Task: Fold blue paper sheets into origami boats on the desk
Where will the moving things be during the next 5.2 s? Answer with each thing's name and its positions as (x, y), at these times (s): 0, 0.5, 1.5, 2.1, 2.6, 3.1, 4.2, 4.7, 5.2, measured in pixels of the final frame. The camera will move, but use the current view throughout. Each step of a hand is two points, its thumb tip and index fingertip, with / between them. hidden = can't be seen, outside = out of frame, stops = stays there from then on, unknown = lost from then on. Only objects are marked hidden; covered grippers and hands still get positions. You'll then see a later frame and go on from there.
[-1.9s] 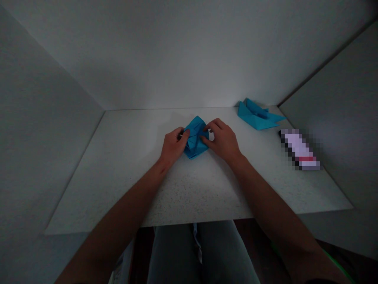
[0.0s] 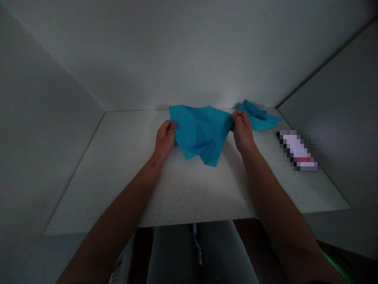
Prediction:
blue origami paper: (201, 134) (197, 127) (197, 129) (191, 150) (146, 163) (125, 169) (111, 168) stops
blue origami paper: (258, 123) (258, 123) (258, 123) (258, 123) (258, 123) (258, 123) (239, 111) (205, 137) (205, 141)
left hand: (177, 120)/(176, 127) (172, 118)/(169, 129) (163, 122)/(161, 125) (194, 157)/(189, 141) (161, 164)/(141, 154) (146, 170)/(118, 162) (132, 169)/(107, 161) (194, 130)/(187, 123) (200, 132)/(202, 127)
right hand: (235, 109)/(229, 116) (229, 111)/(226, 110) (221, 127)/(223, 130) (212, 128)/(209, 122) (205, 134)/(200, 130) (209, 129)/(208, 129) (237, 121)/(233, 118) (214, 138)/(210, 138) (211, 132)/(209, 130)

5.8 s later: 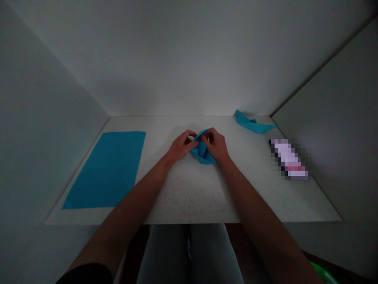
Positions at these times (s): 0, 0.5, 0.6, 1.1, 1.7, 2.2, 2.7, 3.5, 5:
blue origami paper: (203, 149) (201, 149) (201, 149) (201, 147) (201, 138) (200, 138) (197, 142) (193, 141) (201, 124)
left hand: (197, 143)/(197, 137) (197, 136)/(201, 133) (197, 137)/(201, 133) (197, 137)/(197, 134) (196, 136)/(192, 127) (191, 129)/(192, 125) (188, 130)/(187, 125) (200, 136)/(192, 131) (181, 122)/(178, 125)
right hand: (199, 135)/(204, 137) (199, 134)/(204, 137) (201, 134)/(204, 137) (212, 127)/(213, 132) (205, 130)/(209, 136) (209, 126)/(209, 129) (204, 133)/(204, 133) (200, 139)/(196, 136) (224, 121)/(221, 117)

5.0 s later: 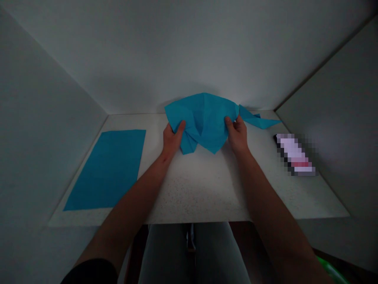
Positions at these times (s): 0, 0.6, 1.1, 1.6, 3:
blue origami paper: (203, 121) (206, 127) (137, 130) (114, 165) (113, 167)
left hand: (182, 119)/(178, 122) (175, 117)/(174, 128) (110, 153)/(108, 152) (104, 194)/(86, 188) (128, 145)/(113, 137)
right hand: (227, 117)/(223, 113) (234, 117)/(235, 120) (230, 119)/(230, 122) (228, 123)/(227, 124) (240, 120)/(247, 113)

